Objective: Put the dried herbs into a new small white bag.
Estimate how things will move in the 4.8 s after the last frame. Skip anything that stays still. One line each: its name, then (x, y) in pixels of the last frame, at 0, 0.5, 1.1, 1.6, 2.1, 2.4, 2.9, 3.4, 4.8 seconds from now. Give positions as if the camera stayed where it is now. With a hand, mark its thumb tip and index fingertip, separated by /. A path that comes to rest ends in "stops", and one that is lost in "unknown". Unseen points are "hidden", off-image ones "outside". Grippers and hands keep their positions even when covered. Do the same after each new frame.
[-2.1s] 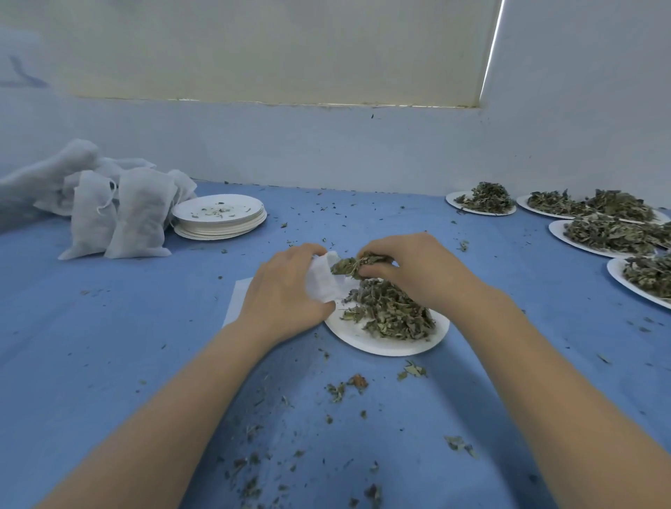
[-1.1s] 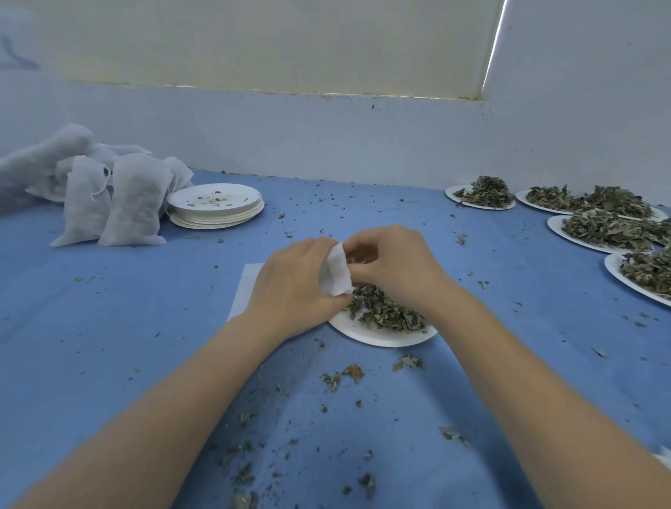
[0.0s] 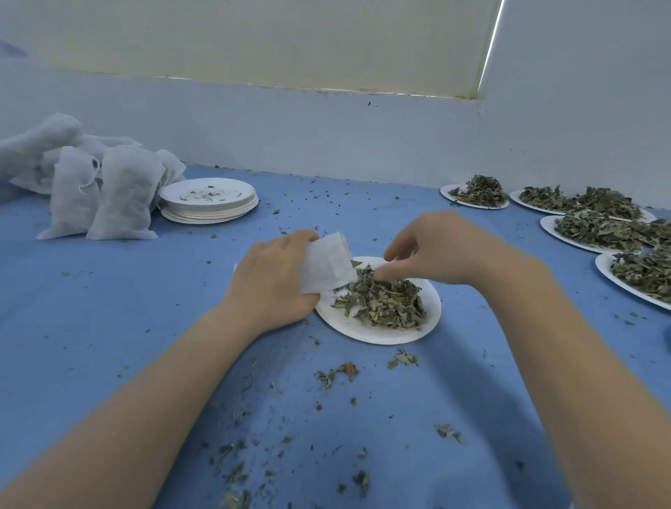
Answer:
left hand: (313, 282)/(316, 239) (315, 286)/(308, 240) (311, 282)/(303, 238) (308, 278)/(298, 237) (319, 290)/(307, 239) (322, 283)/(309, 235) (319, 283)/(304, 237) (315, 287)/(302, 244) (339, 273)/(312, 232)
right hand: (370, 273)/(379, 260) (362, 284)/(367, 284) (361, 282)/(364, 253) (378, 236)/(371, 233) (339, 261)/(318, 239) (337, 254)/(322, 254) (348, 254)/(334, 241) (369, 288)/(373, 276) (345, 245)/(342, 231)

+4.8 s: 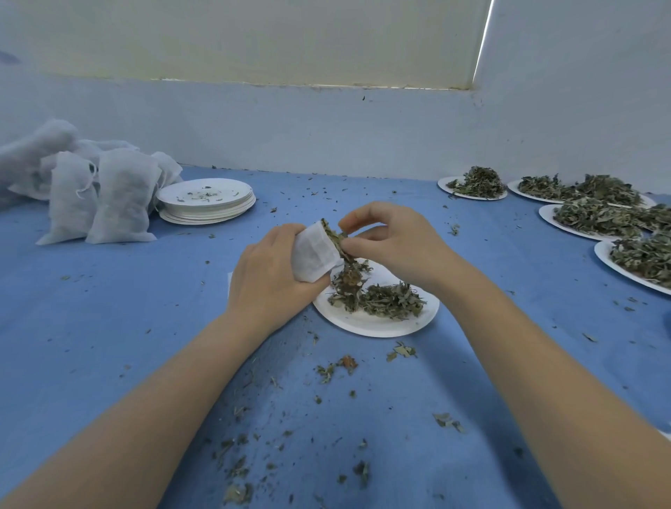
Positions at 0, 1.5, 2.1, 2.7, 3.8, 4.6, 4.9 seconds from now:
small white drawstring bag: (311, 254) (326, 261) (290, 242) (303, 256) (312, 256) (310, 250) (309, 256)
left hand: (336, 268)/(308, 229) (343, 275)/(326, 227) (292, 260)/(276, 223) (294, 274)/(289, 238) (327, 276)/(313, 236) (308, 267)/(298, 226) (306, 274)/(294, 237)
right hand: (341, 240)/(337, 226) (331, 262)/(315, 261) (329, 308)/(324, 280) (351, 242)/(345, 225) (327, 266)/(304, 249) (352, 254)/(338, 234) (375, 312)/(374, 285)

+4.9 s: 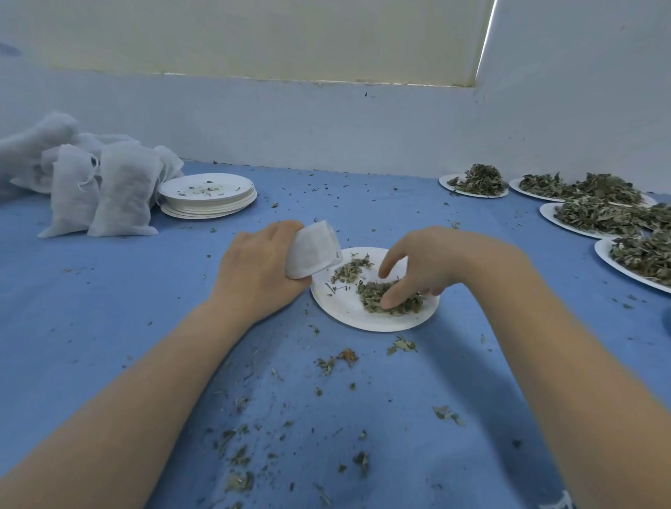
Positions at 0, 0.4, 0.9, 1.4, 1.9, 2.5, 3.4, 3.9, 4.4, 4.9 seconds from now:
small white drawstring bag: (310, 251) (313, 255) (318, 253) (314, 254) (312, 249) (305, 248) (310, 254) (311, 257) (322, 267) (325, 249)
pile of dried herbs: (388, 296) (363, 256) (383, 303) (383, 303) (383, 303) (378, 296) (391, 290) (376, 291) (375, 264) (338, 225)
left hand: (307, 269)/(296, 232) (316, 270)/(302, 235) (331, 269)/(314, 231) (340, 269)/(318, 238) (319, 265)/(306, 224) (307, 258)/(292, 223) (308, 265)/(298, 232) (312, 268)/(303, 236) (325, 275)/(316, 236) (340, 265)/(327, 224)
right hand: (375, 306)/(375, 280) (370, 256)/(365, 246) (338, 257)/(313, 243) (322, 250)/(315, 262) (325, 244)/(310, 233) (335, 261)/(332, 258) (372, 306)/(376, 280) (355, 302)/(341, 282) (374, 268)/(364, 266) (333, 238)/(317, 225)

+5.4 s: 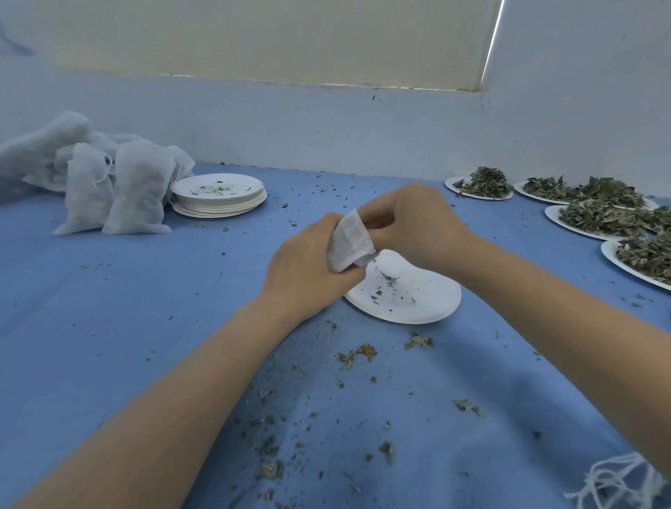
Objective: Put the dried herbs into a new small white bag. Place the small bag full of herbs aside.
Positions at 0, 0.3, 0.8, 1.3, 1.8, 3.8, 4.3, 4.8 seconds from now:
small white drawstring bag: (347, 244) (338, 244) (336, 240) (316, 232) (140, 147) hidden hidden hidden
white paper plate: (402, 285) (402, 285) (402, 285) (383, 280) (241, 179) (220, 186) stops
left hand: (368, 259)/(354, 229) (358, 258)/(342, 228) (355, 254)/(337, 227) (329, 252)/(304, 227) (190, 172)/(147, 153) unknown
right hand: (353, 233)/(338, 225) (355, 243)/(343, 237) (375, 231)/(366, 225) (358, 321)/(409, 237) (217, 213)/(274, 165) unknown

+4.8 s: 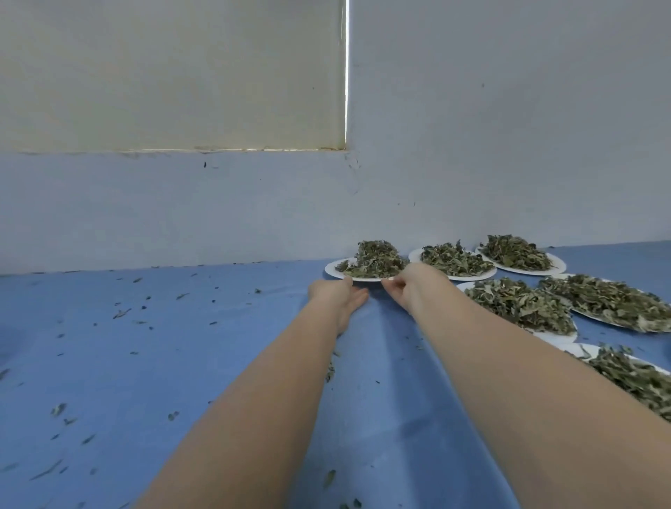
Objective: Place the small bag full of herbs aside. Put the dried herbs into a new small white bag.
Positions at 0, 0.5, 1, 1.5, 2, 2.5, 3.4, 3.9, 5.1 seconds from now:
white paper plate: (369, 269) (332, 252) (148, 412) outside hidden hidden hidden hidden hidden
pile of dried herbs: (374, 260) (337, 242) (162, 396) outside hidden hidden hidden hidden hidden
left hand: (354, 284)/(351, 285) (317, 285)/(321, 281) outside unknown
right hand: (395, 277)/(398, 268) (361, 287)/(364, 277) (240, 490)/(238, 496) outside unknown

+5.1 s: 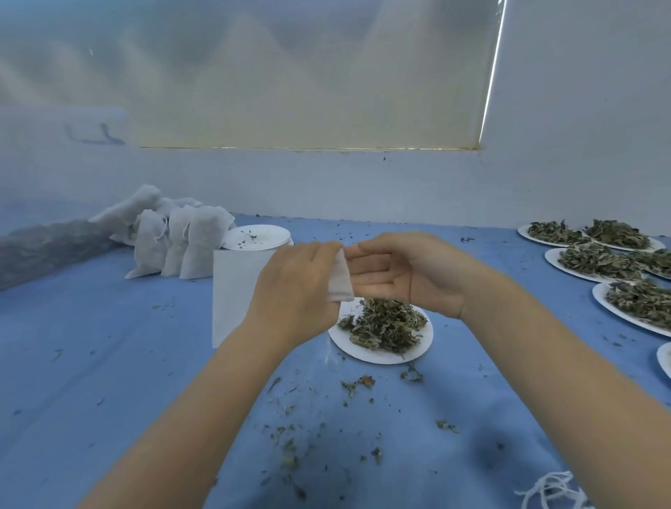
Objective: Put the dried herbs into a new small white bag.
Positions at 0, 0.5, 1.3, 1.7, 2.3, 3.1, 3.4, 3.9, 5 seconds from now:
small white drawstring bag: (246, 294) (270, 309) (288, 315) (288, 315) (281, 299) (281, 310) stops
left hand: (322, 294)/(329, 258) (343, 302)/(346, 266) (360, 311)/(360, 278) (360, 307)/(360, 276) (344, 307)/(346, 271) (350, 308)/(346, 277) (359, 310)/(356, 278) stops
right hand: (354, 251)/(335, 261) (364, 305)/(372, 281) (363, 300)/(350, 289) (364, 292)/(353, 289) (361, 291)/(353, 285) (373, 286)/(369, 285) (362, 300)/(358, 284) (375, 289)/(361, 286) (373, 271)/(361, 274)

